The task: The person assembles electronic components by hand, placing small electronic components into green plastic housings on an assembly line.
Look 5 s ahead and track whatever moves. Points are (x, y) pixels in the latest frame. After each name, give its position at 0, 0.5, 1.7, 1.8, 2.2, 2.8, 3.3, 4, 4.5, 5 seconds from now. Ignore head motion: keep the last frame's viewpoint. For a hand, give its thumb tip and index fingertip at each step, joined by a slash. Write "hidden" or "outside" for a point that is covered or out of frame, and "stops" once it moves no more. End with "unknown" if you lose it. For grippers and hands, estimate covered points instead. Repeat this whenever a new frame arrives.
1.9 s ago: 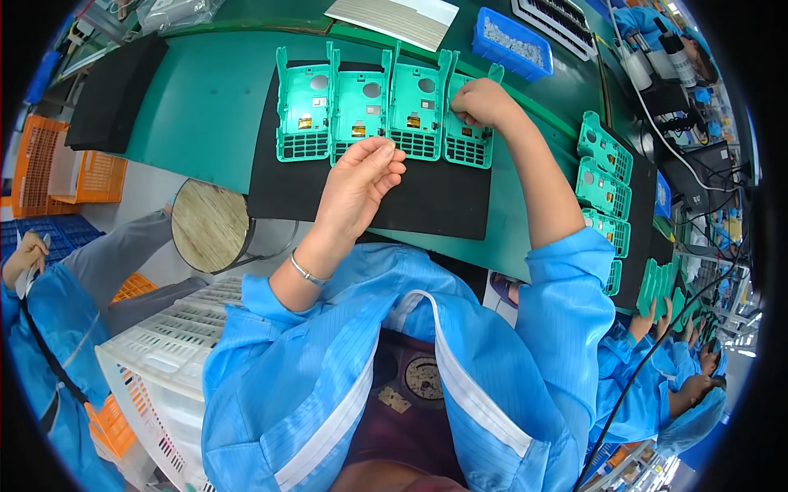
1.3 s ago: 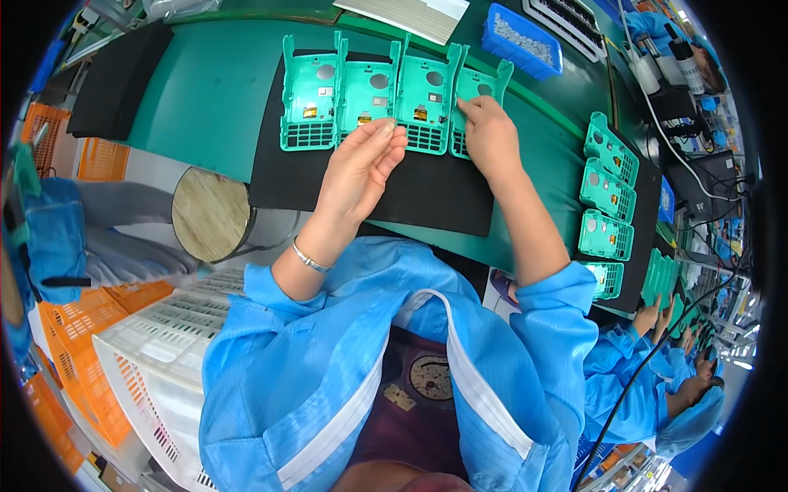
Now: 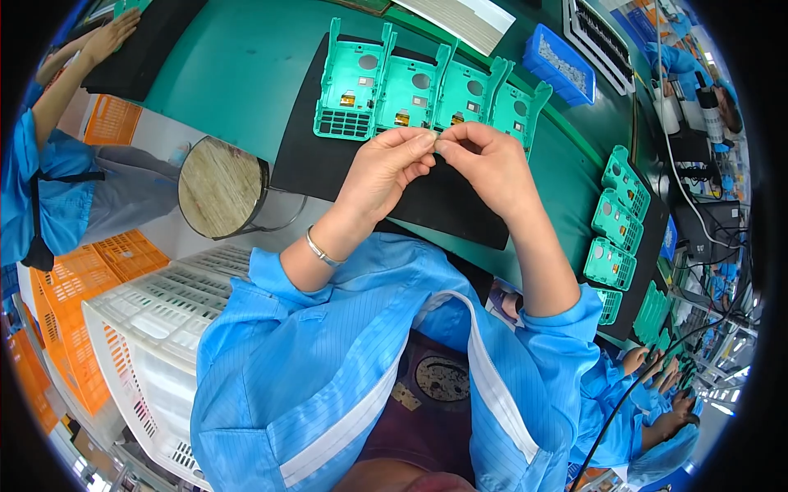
handful of small translucent components: (435, 144) hidden (370, 131) (370, 130) (378, 134) hidden hidden hidden hidden hidden
left hand: (422, 135)/(431, 134) (405, 127)/(421, 116) (344, 108)/(381, 106) (351, 110)/(384, 104) (362, 117)/(391, 106) (356, 122)/(375, 110) (327, 117)/(344, 112) (316, 116)/(327, 109) (315, 114)/(326, 106) (302, 114)/(315, 101)
right hand: (444, 147)/(444, 142) (456, 107)/(457, 110) (415, 119)/(411, 114) (391, 127)/(388, 122) (392, 122)/(392, 117) (413, 88)/(419, 91) (399, 93)/(404, 94) (408, 107)/(395, 94) (339, 112)/(342, 109) (350, 74)/(358, 78)

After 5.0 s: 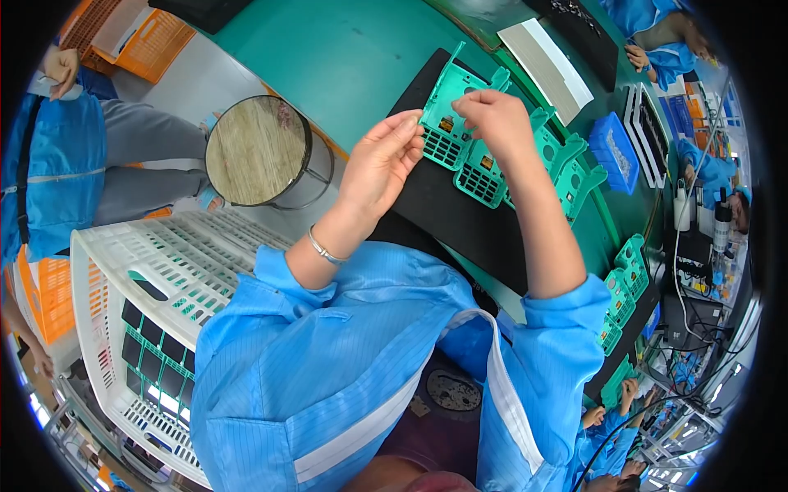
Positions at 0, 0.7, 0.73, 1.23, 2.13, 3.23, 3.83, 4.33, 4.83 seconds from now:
black foam mat: (473, 178) (473, 178) (473, 178) (473, 178) (477, 186) (608, 310) (597, 322) (628, 327) (628, 327)
green plastic housing: (452, 111) (452, 111) (452, 111) (452, 111) (442, 108) (660, 231) (641, 291) (657, 309) (657, 309)
green plastic housing: (491, 154) (491, 154) (491, 154) (491, 154) (495, 152) (646, 284) (623, 318) (638, 335) (638, 335)
green plastic housing: (539, 160) (539, 160) (539, 160) (539, 160) (540, 173) (643, 333) (611, 351) (626, 363) (626, 363)
green plastic housing: (571, 191) (571, 191) (571, 191) (571, 191) (565, 200) (630, 376) (595, 380) (613, 390) (613, 390)
left hand: (407, 123)/(419, 114) (383, 114)/(395, 104) (382, 114)/(395, 104) (381, 119)/(393, 106) (348, 97)/(353, 97) (594, 167)/(593, 178) (591, 221)/(592, 217) (556, 179)/(562, 175) (558, 185)/(561, 182)
right hand: (457, 103)/(458, 108) (441, 96)/(450, 102) (440, 96)/(450, 102) (452, 108)/(449, 101) (556, 233)/(562, 223) (589, 391)/(612, 373) (576, 396)/(581, 393) (605, 300)/(611, 286) (614, 160)/(613, 156)

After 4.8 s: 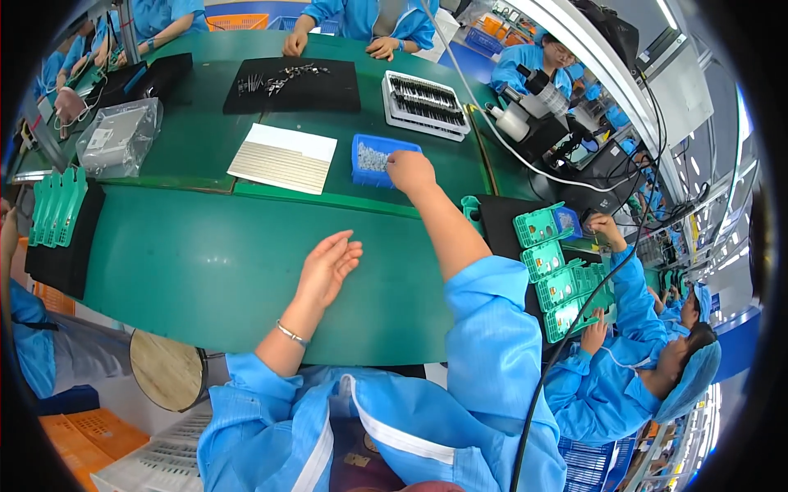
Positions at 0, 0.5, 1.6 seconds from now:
left hand: (342, 241)/(350, 234) (340, 238)/(348, 230) (329, 235)/(336, 225)
right hand: (391, 167)/(392, 163) (390, 166)/(386, 162) (385, 193)/(387, 175)

